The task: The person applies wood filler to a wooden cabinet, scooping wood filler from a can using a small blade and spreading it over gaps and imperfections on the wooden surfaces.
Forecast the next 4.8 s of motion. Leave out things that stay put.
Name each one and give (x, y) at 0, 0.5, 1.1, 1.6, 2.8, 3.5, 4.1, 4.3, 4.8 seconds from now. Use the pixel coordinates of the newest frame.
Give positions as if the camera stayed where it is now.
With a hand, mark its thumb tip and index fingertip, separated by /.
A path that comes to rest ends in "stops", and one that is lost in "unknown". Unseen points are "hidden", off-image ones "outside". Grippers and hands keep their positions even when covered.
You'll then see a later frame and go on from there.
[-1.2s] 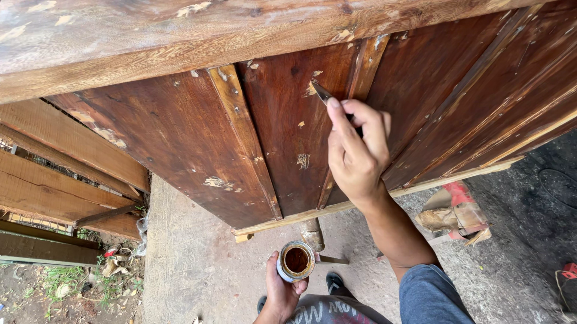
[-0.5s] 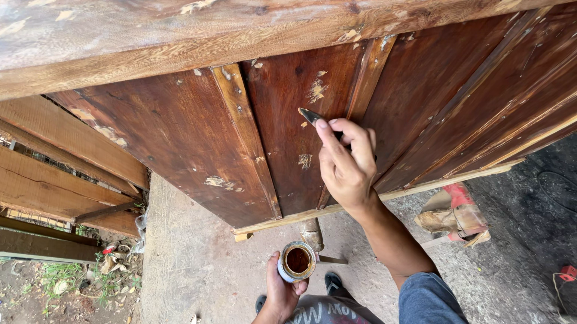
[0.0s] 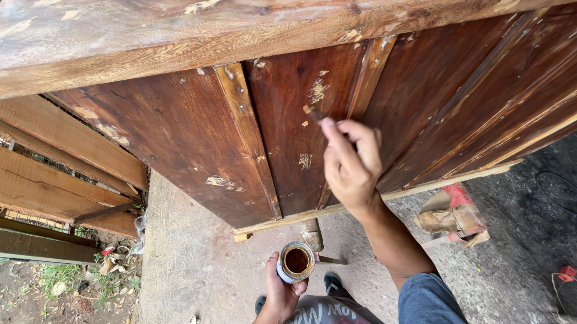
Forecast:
small metal blade: (318, 117) (316, 108) (325, 110) (319, 122) (329, 116) (326, 164) (377, 224) (378, 202) (404, 139)
open can of wood filler: (296, 262) (296, 261) (297, 263) (297, 263) (296, 261) (281, 274) (280, 284) (284, 285) (297, 267)
left hand: (274, 253)/(306, 251) (275, 253)/(304, 254) (276, 253)/(307, 255) (276, 253)/(308, 257) (275, 252)/(304, 255) (265, 262)/(289, 264) (277, 270)/(298, 274) (279, 267)/(302, 271) (286, 257)/(311, 256)
right hand: (335, 131)/(330, 117) (333, 127)/(329, 109) (329, 129)/(328, 116) (333, 138)/(329, 124) (337, 137)/(333, 120) (337, 176)/(337, 163) (375, 239)/(381, 225) (377, 217)/(379, 208) (399, 158)/(408, 144)

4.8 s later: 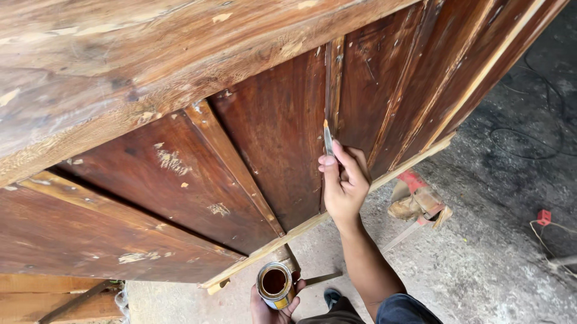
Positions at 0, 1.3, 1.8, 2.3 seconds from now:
small metal blade: (328, 140) (313, 118) (306, 122) (313, 110)
open can of wood filler: (276, 284) (285, 264) (286, 261) (282, 264)
left hand: (262, 279)/(287, 268) (271, 258)/(297, 250) (271, 255)/(297, 250) (266, 257)/(293, 252)
right hand: (329, 160)/(332, 145) (319, 139)/(322, 125) (316, 141)/(319, 126) (316, 136)/(319, 119)

